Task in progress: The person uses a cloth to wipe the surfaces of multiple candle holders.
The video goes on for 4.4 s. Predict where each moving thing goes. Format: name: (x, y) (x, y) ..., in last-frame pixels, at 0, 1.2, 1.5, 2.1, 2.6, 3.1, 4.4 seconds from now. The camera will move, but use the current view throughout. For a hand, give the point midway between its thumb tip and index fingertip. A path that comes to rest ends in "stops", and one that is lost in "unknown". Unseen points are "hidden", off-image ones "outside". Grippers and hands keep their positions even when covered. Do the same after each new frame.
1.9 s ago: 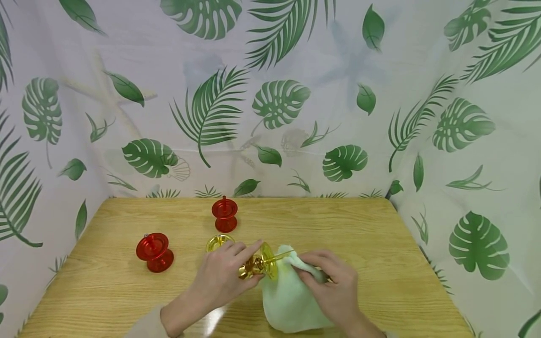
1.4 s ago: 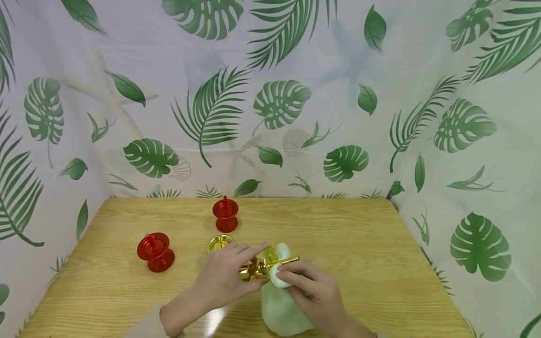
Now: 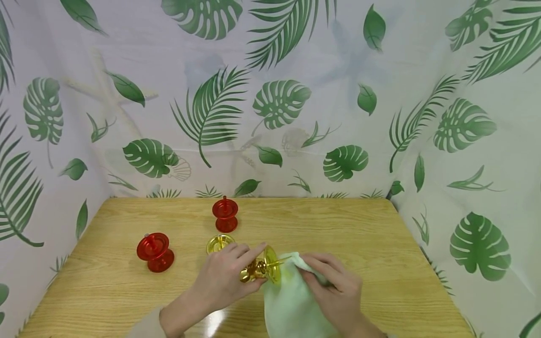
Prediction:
gold candle holder: (260, 268) (262, 258) (264, 255) (268, 258) stops
light green cloth: (292, 300) (299, 291) (298, 292) (296, 292) (299, 289) (294, 300) (295, 290)
left hand: (276, 256) (274, 242) stops
right hand: (305, 257) (308, 251) (302, 251) (299, 246) (301, 244) (285, 244) (299, 244)

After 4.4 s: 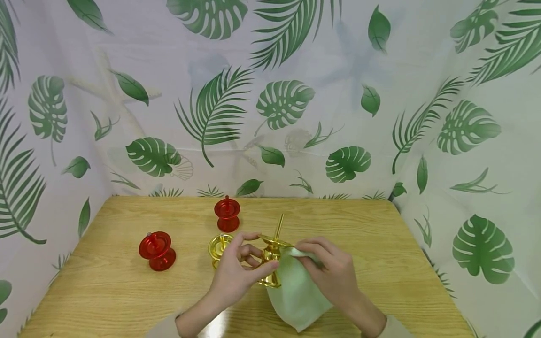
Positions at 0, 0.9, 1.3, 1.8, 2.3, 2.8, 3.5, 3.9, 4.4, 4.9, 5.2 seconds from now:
gold candle holder: (271, 257) (266, 258) (264, 254) (260, 249) (272, 261) (276, 272) stops
light green cloth: (298, 291) (290, 303) (288, 298) (293, 295) (304, 287) (302, 289) (299, 268) (293, 249) (286, 247) (308, 294) (298, 283)
left hand: (279, 243) (276, 245) (275, 240) (273, 236) (280, 257) (285, 266) stops
right hand: (302, 245) (284, 248) (292, 249) (304, 250) (312, 240) (304, 242) (299, 265) (294, 273) (292, 266) (288, 253) (290, 256)

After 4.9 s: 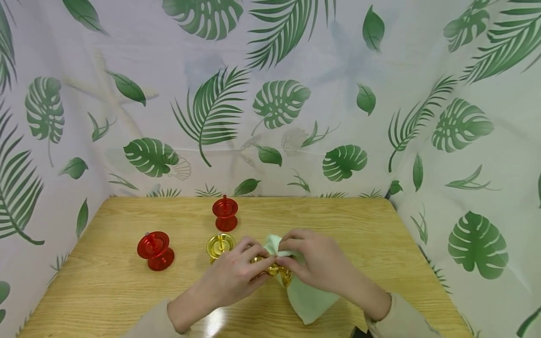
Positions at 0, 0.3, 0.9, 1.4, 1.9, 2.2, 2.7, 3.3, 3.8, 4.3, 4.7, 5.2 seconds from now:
gold candle holder: (273, 269) (273, 268) (269, 266) (269, 266) (274, 272) (269, 266) (259, 243) (271, 242) (271, 249) stops
light green cloth: (305, 291) (295, 280) (291, 247) (288, 249) (303, 292) (301, 278) (297, 268) (292, 278) (293, 278) (293, 285) (292, 276) (293, 279)
left hand: (282, 261) (283, 260) (281, 258) (280, 258) (281, 265) (277, 259) (271, 237) (279, 235) stops
right hand: (285, 251) (287, 253) (286, 268) (285, 266) (290, 252) (302, 230) (308, 223) (309, 226) (307, 227) (297, 238) (298, 243) (301, 255)

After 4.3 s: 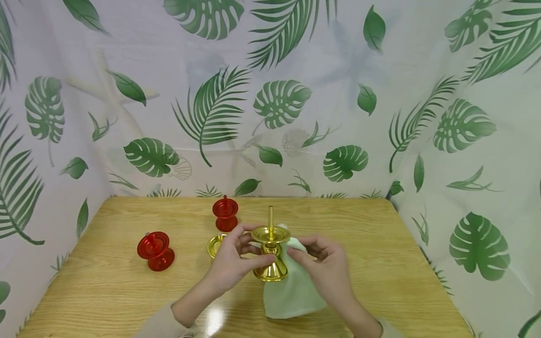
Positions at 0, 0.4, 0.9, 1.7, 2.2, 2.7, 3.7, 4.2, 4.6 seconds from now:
right hand: (297, 239) (299, 244) (301, 256) (303, 243) (304, 241) (301, 252) (303, 249) (305, 246) (302, 253)

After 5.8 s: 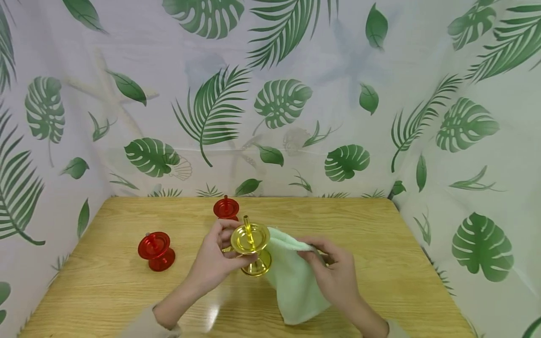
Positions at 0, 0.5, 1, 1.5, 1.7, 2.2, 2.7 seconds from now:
gold candle holder: (252, 249) (203, 232) (160, 215) (141, 205) (141, 207) (150, 213) (157, 218)
light green cloth: (296, 278) (294, 266) (297, 260) (301, 258) (302, 257) (304, 260) (305, 256)
left hand: (259, 234) (214, 221) (175, 205) (157, 197) (158, 200) (164, 207) (171, 213)
right hand: (305, 239) (307, 225) (314, 213) (321, 211) (323, 212) (326, 221) (328, 221)

